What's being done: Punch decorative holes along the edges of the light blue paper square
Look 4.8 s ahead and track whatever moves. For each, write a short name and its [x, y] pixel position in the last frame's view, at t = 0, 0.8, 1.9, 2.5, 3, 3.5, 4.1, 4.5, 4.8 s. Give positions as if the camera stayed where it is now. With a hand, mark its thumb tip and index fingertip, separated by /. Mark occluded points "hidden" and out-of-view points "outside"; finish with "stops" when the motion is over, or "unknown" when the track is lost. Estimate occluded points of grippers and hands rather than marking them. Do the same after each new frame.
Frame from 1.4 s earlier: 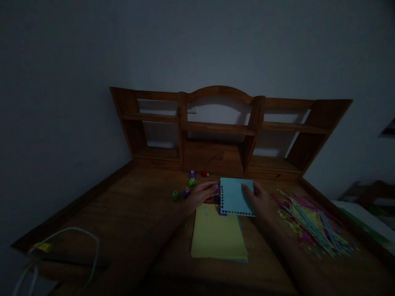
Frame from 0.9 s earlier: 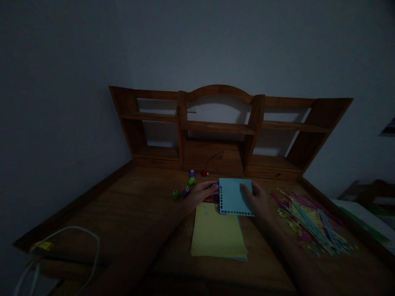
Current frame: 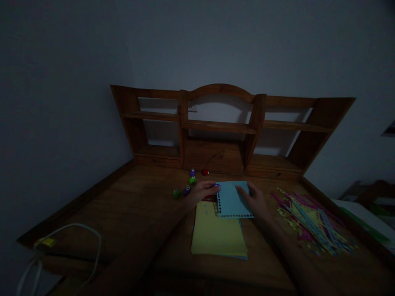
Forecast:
purple craft punch: [217, 187] [216, 188] [216, 189] [215, 189] [212, 185] stops
left hand: [219, 189]/[221, 186] [220, 190]/[222, 189] [221, 192]/[221, 189] [221, 191]/[218, 188] [218, 188]/[217, 183] [208, 179]/[210, 177] [209, 179]/[212, 178] stops

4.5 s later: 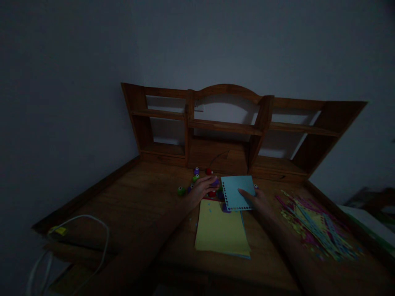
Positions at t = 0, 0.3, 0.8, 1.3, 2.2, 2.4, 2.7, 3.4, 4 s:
left hand: [215, 179]/[218, 178] [215, 180]/[218, 178] [216, 180]/[218, 179] [217, 181]/[219, 180] [217, 182]/[219, 181] [217, 182]/[219, 182] [218, 181]/[220, 181] [217, 181]/[219, 181] [209, 171]/[214, 176]

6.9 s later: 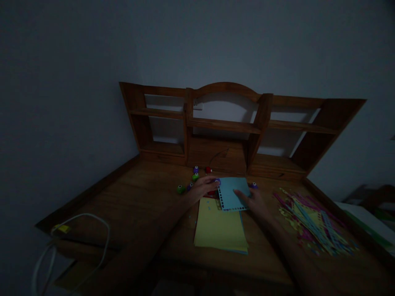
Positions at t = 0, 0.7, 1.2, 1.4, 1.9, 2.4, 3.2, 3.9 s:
purple craft punch: [216, 183] [215, 182] [215, 182] [215, 182] [215, 183] [215, 183] [214, 181] [209, 175]
left hand: [219, 184]/[221, 180] [220, 184]/[219, 181] [220, 184]/[220, 181] [220, 184]/[220, 181] [220, 186]/[220, 182] [220, 186]/[219, 181] [218, 183]/[219, 180] [207, 171]/[210, 173]

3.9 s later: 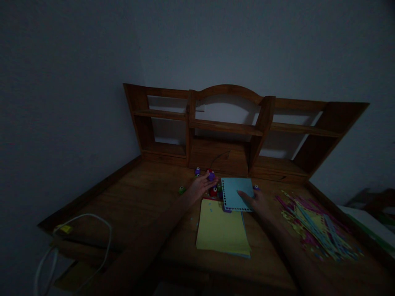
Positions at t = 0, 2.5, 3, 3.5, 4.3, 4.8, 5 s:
light blue paper square: [238, 194] [258, 183] [247, 187] [259, 182] [266, 181] [258, 184] [252, 186]
purple craft punch: [211, 177] hidden [189, 200] [189, 200] [189, 200] hidden hidden
purple craft punch: [227, 210] [227, 210] [227, 210] [227, 210] [227, 210] [228, 193] [223, 179]
left hand: [209, 172]/[212, 175] [194, 198]/[193, 194] [199, 185]/[197, 183] [210, 187]/[213, 181] [220, 204]/[223, 190] [232, 198]/[229, 191] [228, 184]/[225, 174]
right hand: [241, 192]/[241, 196] [257, 184]/[255, 181] [250, 186]/[248, 188] [261, 183]/[259, 183] [266, 181]/[262, 180] [260, 183]/[257, 183] [255, 185]/[253, 186]

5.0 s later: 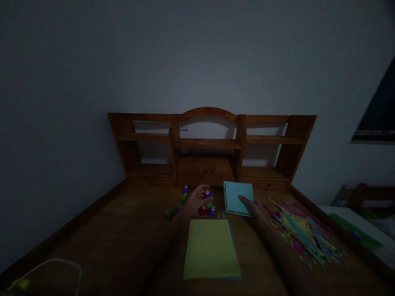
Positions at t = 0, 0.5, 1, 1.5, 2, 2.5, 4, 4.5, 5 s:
light blue paper square: [238, 198] [231, 204] [229, 205] [227, 207] [226, 212] stops
purple craft punch: [209, 195] [204, 197] [205, 197] [207, 198] [207, 201] stops
left hand: [213, 200]/[211, 190] [204, 193]/[208, 189] [206, 196]/[209, 193] [209, 201]/[211, 195] [210, 203]/[211, 199] stops
right hand: [240, 197]/[239, 198] [234, 202]/[234, 204] [231, 204]/[232, 208] [229, 204]/[231, 211] [227, 208]/[230, 215] stops

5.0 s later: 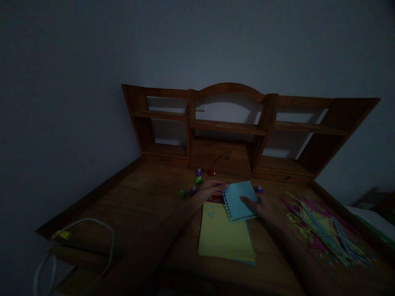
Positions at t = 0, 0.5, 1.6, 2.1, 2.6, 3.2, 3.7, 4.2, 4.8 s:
light blue paper square: [240, 201] [240, 200] [241, 199] [241, 199] [237, 209] [230, 179] [229, 175] [228, 173] [226, 173]
purple craft punch: [223, 189] [223, 190] [223, 188] [219, 186] [213, 183] [206, 180] [204, 178] stops
right hand: [243, 197]/[244, 203] [242, 197]/[243, 203] [242, 196]/[243, 200] [244, 196]/[244, 199] [240, 205]/[239, 205] [267, 211]/[262, 187] unknown

